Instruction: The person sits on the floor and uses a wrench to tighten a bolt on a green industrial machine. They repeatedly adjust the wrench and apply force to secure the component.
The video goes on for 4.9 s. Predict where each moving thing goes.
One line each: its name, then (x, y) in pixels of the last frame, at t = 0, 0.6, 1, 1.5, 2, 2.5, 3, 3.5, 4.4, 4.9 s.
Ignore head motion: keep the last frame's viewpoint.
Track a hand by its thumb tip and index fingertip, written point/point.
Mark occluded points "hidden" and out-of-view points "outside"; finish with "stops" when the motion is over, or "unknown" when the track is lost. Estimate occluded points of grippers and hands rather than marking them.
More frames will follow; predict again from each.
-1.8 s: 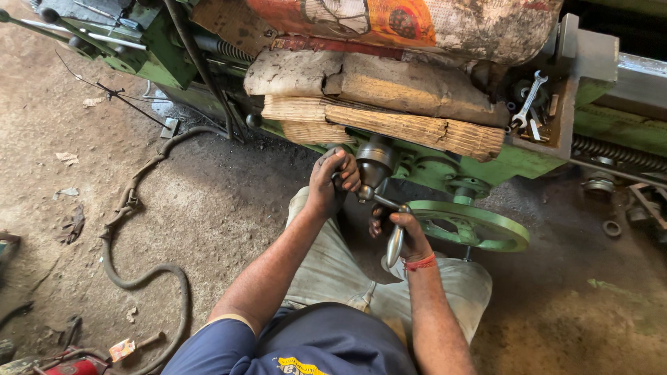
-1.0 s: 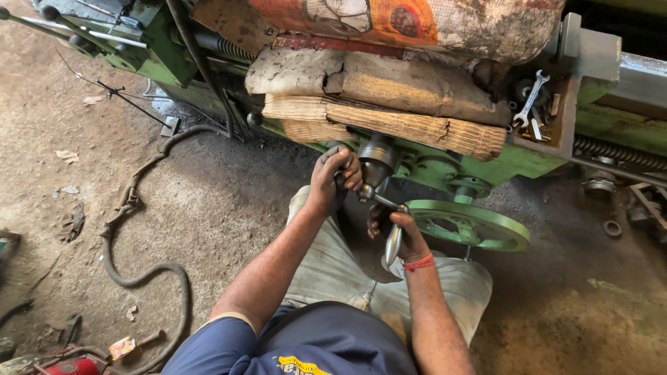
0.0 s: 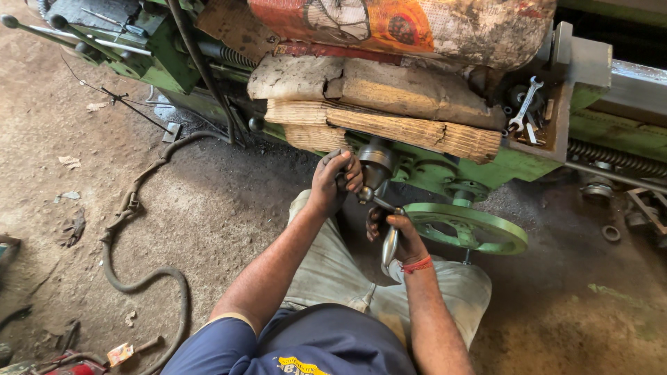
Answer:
left hand: (345, 152)/(344, 168) (345, 152)/(345, 169) (346, 152)/(346, 167) (344, 153)/(346, 168) (347, 154)/(348, 169) (349, 155)/(350, 170) (354, 158)/(353, 172) (355, 158)/(354, 172) (361, 163)/(361, 176) (364, 164)/(363, 176)
right hand: (391, 219)/(375, 217) (389, 219)/(374, 219) (389, 218)/(375, 221) (389, 220)/(376, 223) (388, 220)/(378, 224) (386, 221)/(378, 225) (385, 220)/(378, 225) (375, 220)/(367, 211) (365, 208)/(365, 201) (364, 206)/(365, 200)

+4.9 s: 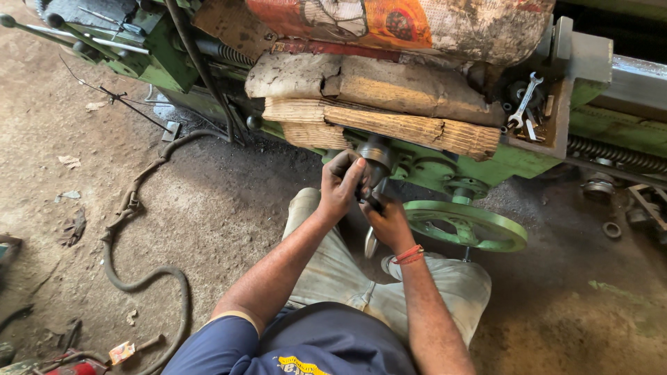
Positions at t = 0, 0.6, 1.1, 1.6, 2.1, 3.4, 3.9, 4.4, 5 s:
left hand: (362, 161)/(361, 173) (367, 163)/(365, 174) (367, 164)/(365, 176) (370, 163)/(368, 173) (372, 165)/(371, 174) (378, 168)/(372, 175) stops

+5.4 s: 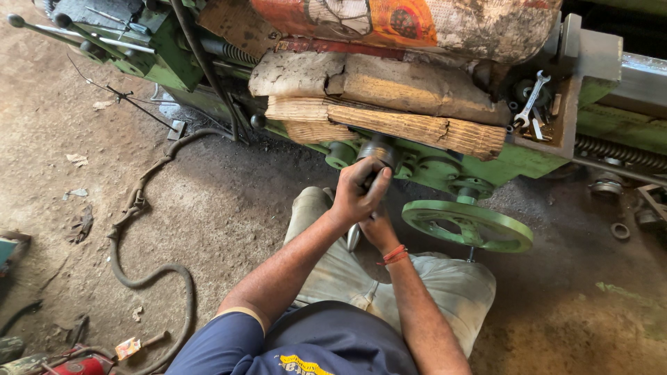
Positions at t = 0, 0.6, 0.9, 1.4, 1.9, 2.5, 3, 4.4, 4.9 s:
left hand: (388, 171)/(381, 176) (391, 173)/(383, 177) (392, 174)/(385, 178) (392, 177)/(385, 178) (396, 178)/(387, 179) (398, 179)/(390, 178) (400, 179)/(391, 179) (407, 184)/(394, 183) (377, 189)/(359, 174)
right hand: (354, 205)/(359, 184) (353, 204)/(361, 181) (353, 204)/(354, 189) (348, 204)/(349, 185) (348, 209)/(349, 189) (346, 208)/(349, 187) (345, 207)/(350, 185) (386, 203)/(374, 206) (388, 183)/(392, 179)

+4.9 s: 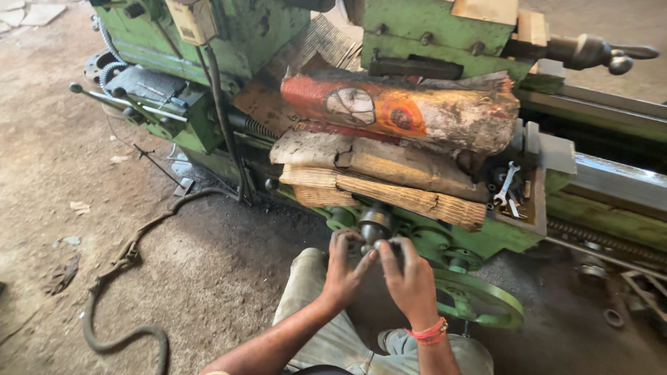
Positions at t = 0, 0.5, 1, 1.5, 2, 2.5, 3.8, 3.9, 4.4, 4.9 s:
left hand: (374, 253)/(359, 238) (370, 268)/(361, 254) (367, 267)/(359, 255) (365, 269)/(357, 254) (363, 268)/(355, 257) (365, 275)/(357, 255) (361, 265)/(353, 255) (361, 264)/(351, 256) (354, 261)/(351, 250) (355, 259)/(354, 248)
right hand: (385, 248)/(389, 245) (366, 238)/(377, 243) (366, 237)/(377, 244) (368, 240)/(377, 245) (369, 241)/(379, 246) (369, 242)/(379, 246) stops

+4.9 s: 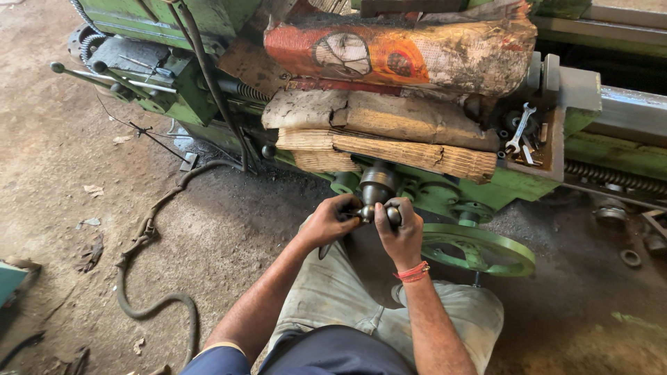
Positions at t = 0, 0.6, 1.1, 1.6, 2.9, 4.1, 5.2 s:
left hand: (360, 221)/(359, 210) (359, 223)/(358, 211) (358, 222)/(359, 207) (357, 220)/(357, 206) (328, 195)/(337, 202) (326, 191)/(326, 207) (327, 189)/(329, 206)

